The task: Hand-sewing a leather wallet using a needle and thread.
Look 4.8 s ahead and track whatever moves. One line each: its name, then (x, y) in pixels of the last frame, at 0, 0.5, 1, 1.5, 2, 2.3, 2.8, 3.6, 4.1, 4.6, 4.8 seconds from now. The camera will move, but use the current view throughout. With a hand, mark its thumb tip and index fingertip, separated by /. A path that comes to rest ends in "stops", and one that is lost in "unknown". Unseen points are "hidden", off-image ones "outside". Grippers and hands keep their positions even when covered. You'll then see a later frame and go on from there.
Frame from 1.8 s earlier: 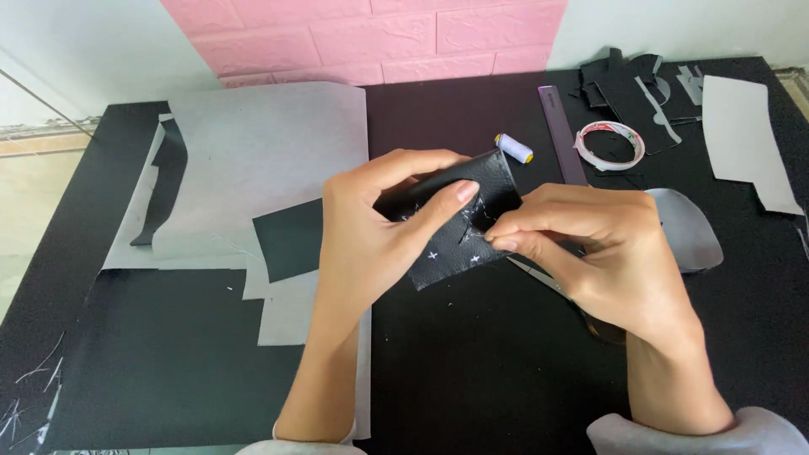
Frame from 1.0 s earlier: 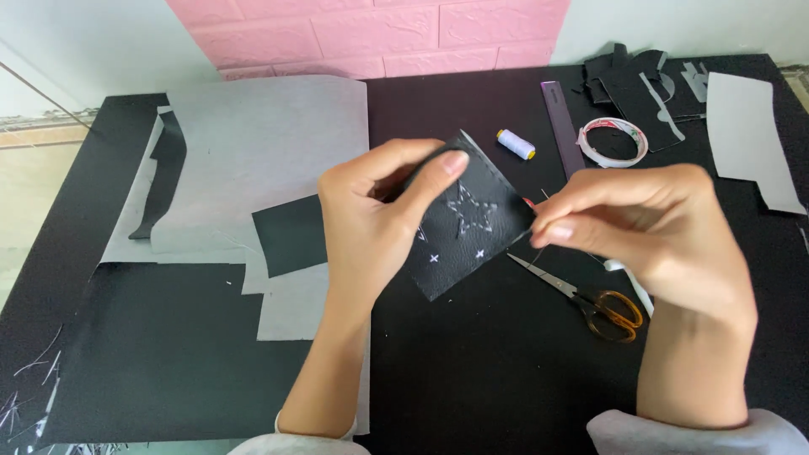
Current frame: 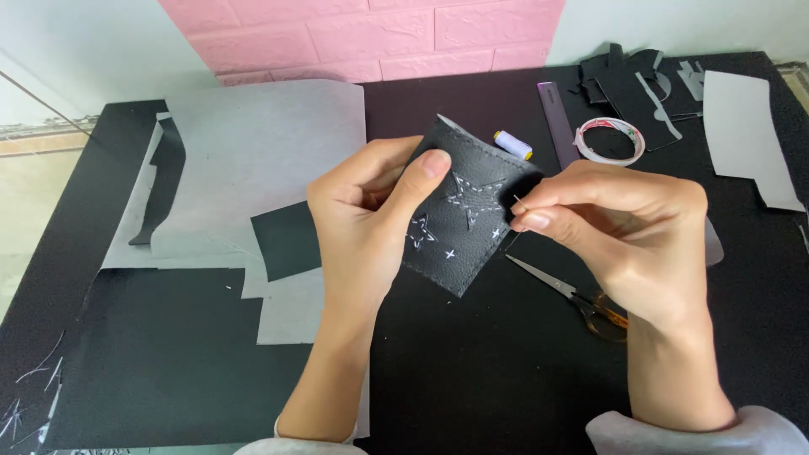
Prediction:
black leather wallet with stitched stars: (458, 206) (478, 254) (514, 233) (521, 272) (477, 261) (483, 265) (570, 294) (576, 325) stops
sewing needle with black thread: (518, 200) (547, 201) (588, 248) (582, 304) (506, 282) (536, 288) (595, 299) (586, 324) (585, 330) stops
left hand: (440, 158)/(443, 157) (506, 210)/(497, 195) (510, 227)/(530, 252) (511, 237)/(522, 256) (509, 209)/(510, 207) (507, 208)/(508, 205) (556, 278)/(542, 285) (560, 297)/(552, 309) (554, 300)/(551, 312) stops
right hand: (524, 215)/(525, 208) (544, 216)/(543, 206) (654, 224)/(606, 232) (607, 272)/(579, 284) (528, 263)/(514, 265) (559, 256)/(544, 260) (654, 255)/(606, 273) (659, 266)/(590, 306) (655, 267)/(591, 311) (658, 268)/(590, 316) (653, 256)/(588, 314)

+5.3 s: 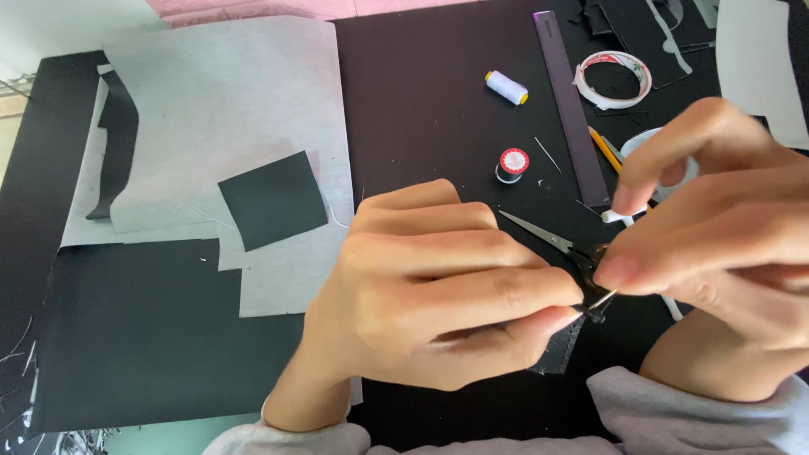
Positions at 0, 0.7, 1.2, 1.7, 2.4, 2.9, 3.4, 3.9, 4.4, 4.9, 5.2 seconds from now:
black leather wallet with stitched stars: (556, 348) (541, 361) (508, 349) (500, 329) (513, 367) (515, 402) (515, 407) (514, 410) (511, 410) (510, 399) (512, 396)
sewing needle with black thread: (603, 298) (595, 308) (583, 281) (580, 239) (590, 268) (612, 293) (617, 305) (619, 310) (621, 318) (617, 325) (615, 325)
left hand: (562, 279)/(566, 298) (562, 285)/(567, 311) (560, 263)/(560, 277) (556, 242)/(565, 241) (557, 273)/(562, 278) (575, 299)/(577, 314) (578, 312)/(583, 327) (575, 314)/(580, 329) (576, 315)/(573, 330) (584, 313)/(581, 327) (586, 312)/(584, 322)
right hand: (654, 261)/(613, 276) (638, 262)/(598, 286) (619, 258)/(587, 253) (592, 216)/(581, 222) (631, 236)/(606, 248) (653, 246)/(612, 260) (647, 253)/(622, 278) (653, 257)/(633, 282) (685, 278)/(633, 293) (635, 319)/(629, 302) (628, 287)/(628, 266)

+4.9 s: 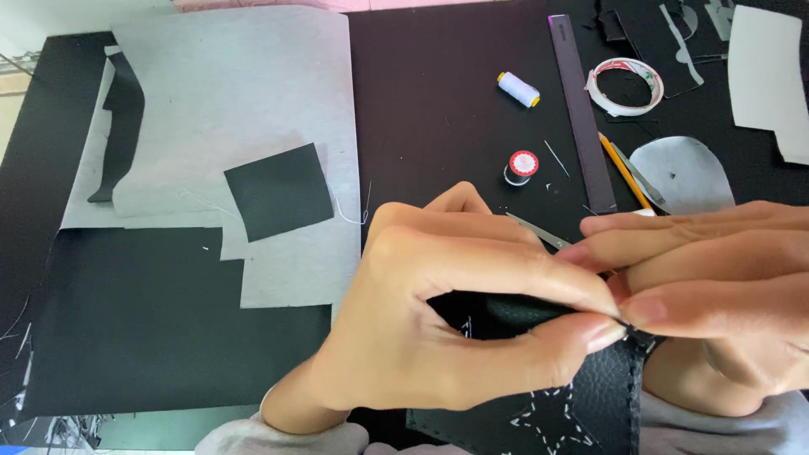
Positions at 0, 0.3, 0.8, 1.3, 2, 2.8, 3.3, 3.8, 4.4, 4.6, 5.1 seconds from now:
black leather wallet with stitched stars: (531, 398) (533, 395) (527, 376) (528, 345) (521, 251) (466, 194) (417, 160) (489, 243) (525, 296) (521, 298) (516, 284)
sewing needle with black thread: (629, 330) (630, 329) (626, 314) (592, 301) (565, 186) hidden hidden hidden (592, 194) (582, 202) (602, 189)
left hand: (608, 315)/(606, 328) (610, 314)/(611, 324) (605, 297)/(608, 305) (592, 255)/(592, 271) (542, 165)/(558, 173) (473, 114)/(480, 122) (410, 75)/(415, 96) (511, 145)/(518, 166) (555, 214)/(562, 208) (559, 226)/(560, 212) (582, 244)/(555, 194)
right hand: (647, 324)/(646, 307) (643, 292)/(647, 271) (690, 266)/(638, 290) (650, 226)/(611, 233) (580, 147)/(555, 173) outside unknown

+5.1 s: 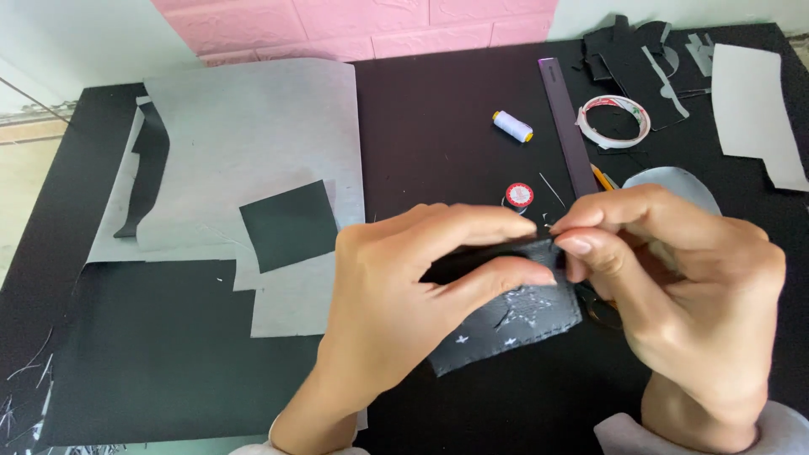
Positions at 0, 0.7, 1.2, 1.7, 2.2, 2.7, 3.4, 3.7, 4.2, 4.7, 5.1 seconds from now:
black leather wallet with stitched stars: (496, 310) (494, 291) (472, 250) (509, 249) (527, 326) (530, 331) (541, 323) (551, 312) (521, 232) (478, 243) (468, 248)
sewing needle with black thread: (568, 223) (592, 206) (588, 228) (585, 249) (582, 270) (585, 270) (585, 265) (586, 261) (584, 252) (583, 265) (585, 275)
left hand: (548, 272)/(521, 230) (520, 230)/(512, 229) (539, 305)/(561, 292) (532, 265)/(552, 277) (552, 258)/(543, 259) (548, 261)/(546, 263) (551, 256)/(549, 259) (551, 248)/(553, 256) (541, 231)/(541, 256) (532, 276)/(549, 263) (531, 258)/(547, 277)
right hand: (579, 222)/(570, 230) (617, 218)/(601, 196) (682, 269)/(637, 275) (662, 296)/(624, 282) (621, 306)/(596, 274) (619, 306)/(595, 276) (621, 295)/(597, 269) (618, 280)/(596, 268) (614, 246)/(595, 256) (614, 255)/(603, 268) (621, 263)/(604, 278)

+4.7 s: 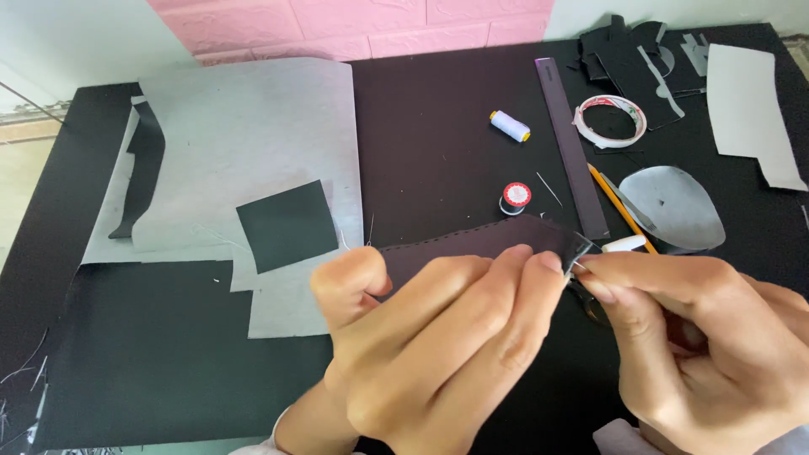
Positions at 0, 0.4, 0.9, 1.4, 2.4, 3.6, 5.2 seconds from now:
black leather wallet with stitched stars: (474, 244) (465, 249) (464, 238) (466, 239) (505, 273) (509, 273) (466, 342)
sewing needle with black thread: (579, 265) (581, 275) (581, 282) (580, 289) (549, 197) hidden hidden
left hand: (528, 277)/(545, 264) (528, 259)/(543, 277) (526, 269)/(550, 275) (539, 277)/(559, 285) (538, 215)/(535, 211) (545, 220)/(536, 208) (507, 269)/(501, 265)
right hand: (610, 255)/(599, 268) (617, 263)/(600, 278) (588, 282)/(599, 271) (604, 299)/(588, 300) (619, 180)/(583, 198) (552, 182)/(531, 203) unknown

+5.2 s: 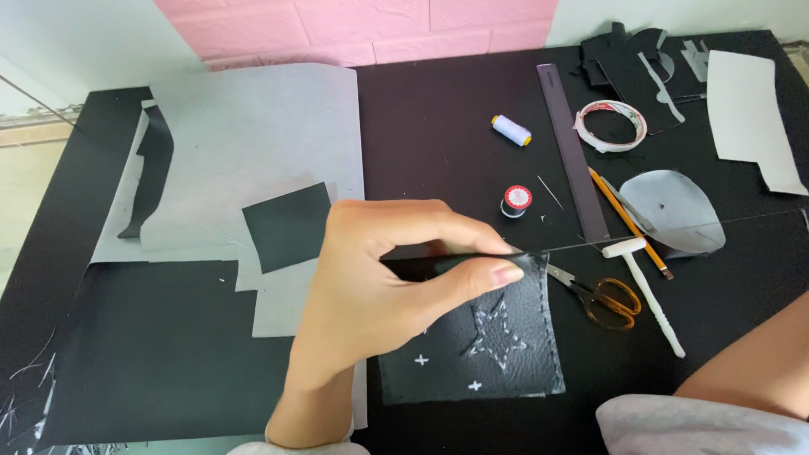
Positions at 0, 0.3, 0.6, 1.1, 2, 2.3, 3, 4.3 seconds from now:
black leather wallet with stitched stars: (470, 331) (478, 306) (485, 293) (498, 275) (508, 229) (507, 228) (499, 267) (501, 275)
sewing needle with black thread: hidden hidden (549, 153) (536, 175) (549, 151) (554, 151) (547, 162) (720, 328)
left hand: (510, 261)/(504, 257) (512, 235)/(507, 239) (517, 224)/(513, 226) (536, 234)/(523, 203) (496, 199)/(491, 195) (499, 196)/(494, 191) (527, 217)/(526, 202) (576, 291)/(571, 320)

